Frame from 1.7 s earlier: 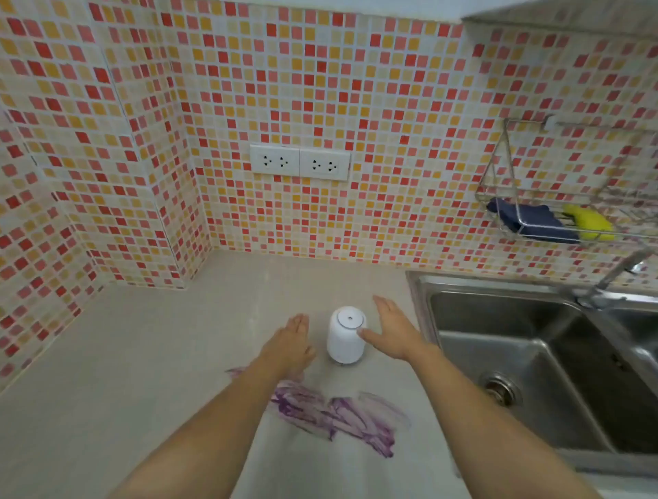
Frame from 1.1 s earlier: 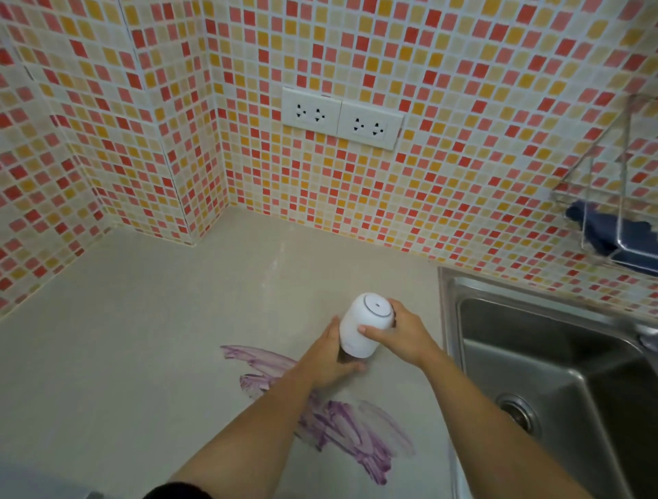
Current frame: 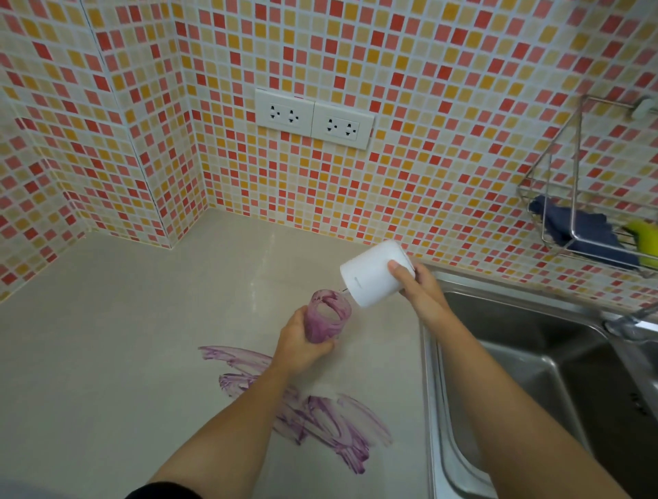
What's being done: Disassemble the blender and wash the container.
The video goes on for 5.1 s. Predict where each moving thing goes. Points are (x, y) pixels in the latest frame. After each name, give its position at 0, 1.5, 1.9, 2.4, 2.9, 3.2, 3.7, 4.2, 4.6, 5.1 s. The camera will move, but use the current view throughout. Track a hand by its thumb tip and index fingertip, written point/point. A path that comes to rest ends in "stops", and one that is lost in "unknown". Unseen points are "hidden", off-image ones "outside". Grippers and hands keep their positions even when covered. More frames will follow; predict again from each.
white blender housing: (376, 274) (354, 337) stops
clear blender container: (327, 315) (465, 262) (554, 359) (568, 376) (599, 341) (626, 336) (642, 339) (614, 347) (614, 352) (610, 352)
thin blender blade shaft: (345, 292) hidden (370, 324) stops
chrome faucet lever: (630, 331) (630, 331) (630, 331) (630, 331) (630, 331) (638, 333) (656, 342) stops
left hand: (335, 342)/(317, 311) (480, 300)/(456, 246) (556, 383)/(542, 335) (532, 378)/(559, 356) (610, 372)/(590, 332) (640, 368)/(621, 327) outside/(636, 330) (637, 375)/(607, 337) (634, 379)/(602, 341) (630, 381)/(601, 342)
right hand: (388, 268)/(396, 265) (452, 375)/(491, 341) (619, 409)/(633, 392) outside outside (635, 370)/(632, 328) (639, 381)/(643, 359) (645, 401)/(651, 377) stops

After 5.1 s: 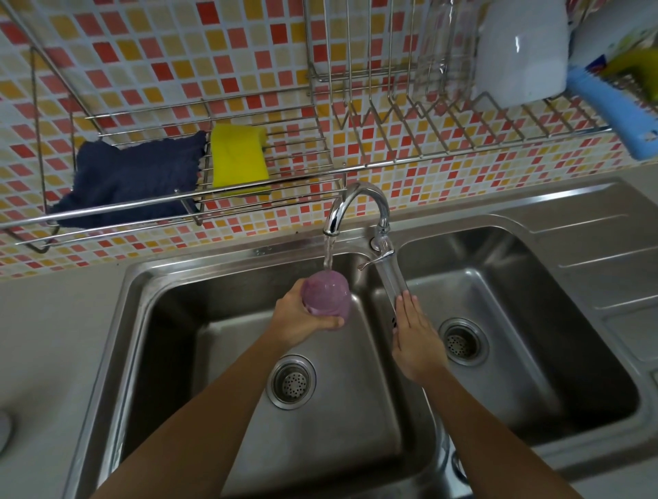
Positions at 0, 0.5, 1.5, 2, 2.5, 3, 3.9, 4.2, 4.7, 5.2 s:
clear blender container: (326, 295) (320, 292) (314, 325) (304, 317) (286, 303) (201, 328) (193, 346) (210, 349) (226, 346) (235, 333)
yellow sponge: (240, 157) (240, 157) (240, 157) (240, 157) (240, 157) (230, 140) (231, 342) (242, 348) (261, 371) (251, 354)
left hand: (343, 325)/(323, 283) (337, 322)/(317, 280) (309, 350)/(299, 300) (274, 337)/(298, 294) (293, 335)/(274, 277) (223, 369)/(197, 303) (220, 391)/(199, 307) (235, 396)/(204, 306) (233, 389)/(194, 316) (251, 388)/(208, 314)
right hand: (397, 325)/(402, 292) (386, 273)/(370, 247) (397, 324)/(403, 295) (398, 330)/(405, 293) (398, 294)/(398, 276) (195, 152)/(243, 101) (254, 381)/(221, 348) (255, 352)/(242, 354) (293, 369)/(242, 375) (284, 371)/(261, 367)

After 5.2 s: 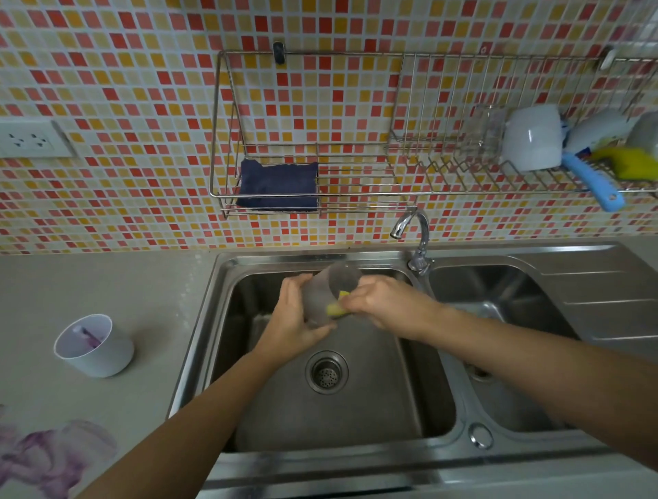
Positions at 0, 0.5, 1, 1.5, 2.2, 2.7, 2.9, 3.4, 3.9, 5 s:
clear blender container: (329, 290) (335, 298) (350, 307) (340, 308) (342, 305) (345, 293) (341, 305) (350, 294) (346, 295) (341, 282)
yellow sponge: (338, 306) (353, 319) (369, 307) (368, 322) (357, 314) (360, 301) (362, 304) (360, 303) (370, 302) (346, 176)
left hand: (335, 329)/(313, 275) (341, 329)/(317, 273) (353, 347)/(334, 274) (342, 335)/(325, 282) (354, 338)/(338, 280) (352, 336)/(336, 273) (356, 341)/(345, 277) (361, 332)/(345, 277) (352, 325)/(333, 274) (361, 319)/(336, 267)
right hand: (363, 316)/(347, 312) (374, 323)/(344, 322) (394, 322)/(383, 324) (390, 329)/(354, 329) (382, 324)/(352, 316) (383, 307)/(368, 312) (387, 315)/(380, 321) (392, 312)/(373, 315) (393, 304)/(359, 274) (414, 165)/(416, 142)

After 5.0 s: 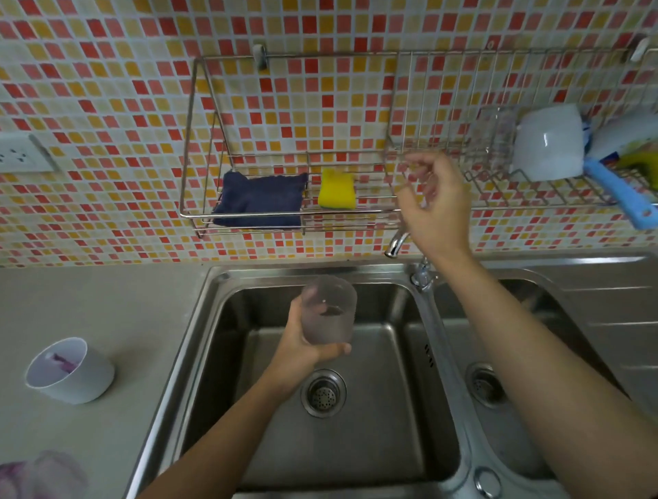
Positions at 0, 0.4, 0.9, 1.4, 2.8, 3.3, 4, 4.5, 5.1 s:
clear blender container: (328, 310) (381, 308) (384, 302) (378, 305) (381, 308) (377, 306) (364, 314) (355, 317) (343, 321)
chrome faucet lever: (425, 278) (425, 278) (424, 283) (417, 291) (417, 291) (412, 287) (424, 282) stops
left hand: (350, 352)/(324, 293) (400, 337)/(371, 298) (400, 325)/(372, 285) (396, 317)/(370, 286) (393, 321)/(381, 288) (384, 325)/(374, 289) (380, 333)/(356, 303) (347, 345)/(360, 305) (338, 341)/(338, 297)
right hand: (407, 181)/(408, 156) (448, 310)/(460, 279) (413, 319)/(409, 279) (421, 336)/(432, 311) (443, 308)/(443, 299) (410, 303)/(404, 291) (424, 343)/(436, 319) (433, 356)/(438, 322) (420, 349)/(431, 323)

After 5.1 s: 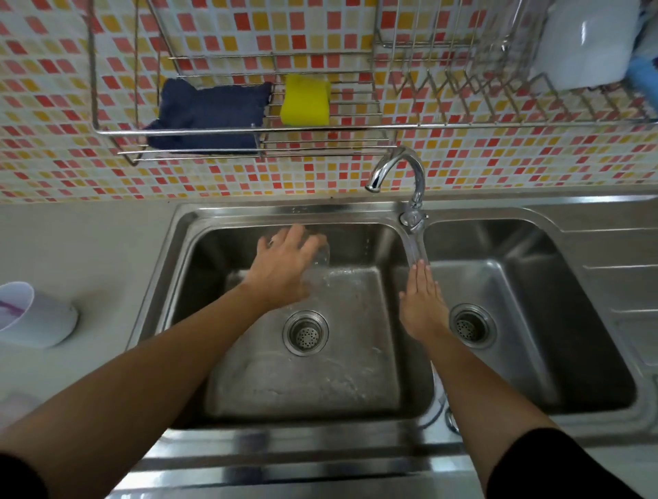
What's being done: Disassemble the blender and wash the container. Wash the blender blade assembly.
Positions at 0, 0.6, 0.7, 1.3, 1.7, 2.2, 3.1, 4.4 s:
white blender housing: (36, 315) (36, 315) (36, 315) (36, 315) (36, 315) (39, 319) (22, 316) (22, 316)
clear blender container: (315, 262) (35, 225) outside outside outside stops
thin blender blade shaft: (10, 308) (10, 308) (10, 308) (10, 308) (10, 308) (11, 312) (98, 249) (230, 259)
yellow sponge: (305, 101) (305, 101) (305, 101) (305, 101) (305, 101) (305, 101) (305, 101) (241, 241)
left hand: (310, 283)/(311, 237) (31, 228)/outside outside outside outside outside/(3, 300) (36, 226)/(58, 253) (216, 262)/(228, 261)
right hand: (402, 291)/(415, 264) (169, 308)/(188, 278) (135, 313)/(155, 281) (125, 321)/(145, 291) (49, 338)/(91, 279) outside/(17, 288) (173, 142)/(178, 102) (243, 260)/(257, 204)

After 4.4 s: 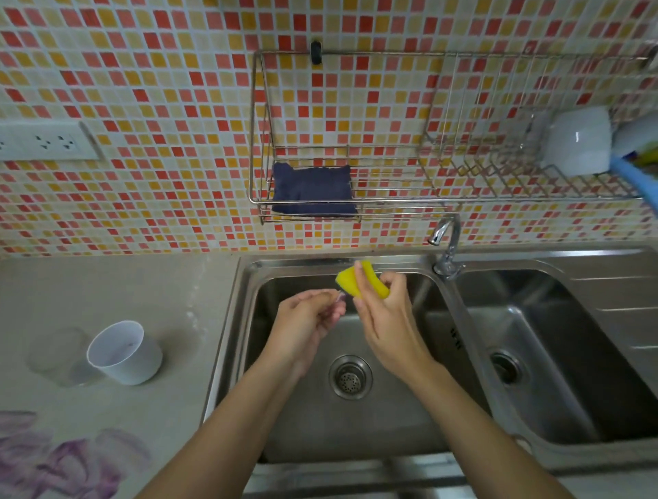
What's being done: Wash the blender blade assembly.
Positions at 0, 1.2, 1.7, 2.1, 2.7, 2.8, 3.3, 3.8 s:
thin blender blade shaft: (340, 295) (360, 306) (369, 318) (373, 326) (361, 324) (366, 326) (376, 330) (372, 324)
yellow sponge: (360, 280) (393, 291) (392, 308) (398, 317) (383, 317) (392, 320) (409, 313) (422, 322)
left hand: (336, 297)/(345, 296) (347, 311)/(355, 314) (357, 328)/(358, 318) (362, 335)/(367, 325) (366, 331)/(363, 326) (363, 332)/(361, 326) (361, 335)/(368, 339) (355, 332)/(364, 337)
right hand: (362, 294)/(370, 253) (382, 308)/(393, 269) (386, 319)/(395, 283) (391, 325)/(402, 293) (383, 330)/(395, 294) (390, 330)/(405, 295) (401, 328)/(419, 291) (415, 330)/(443, 300)

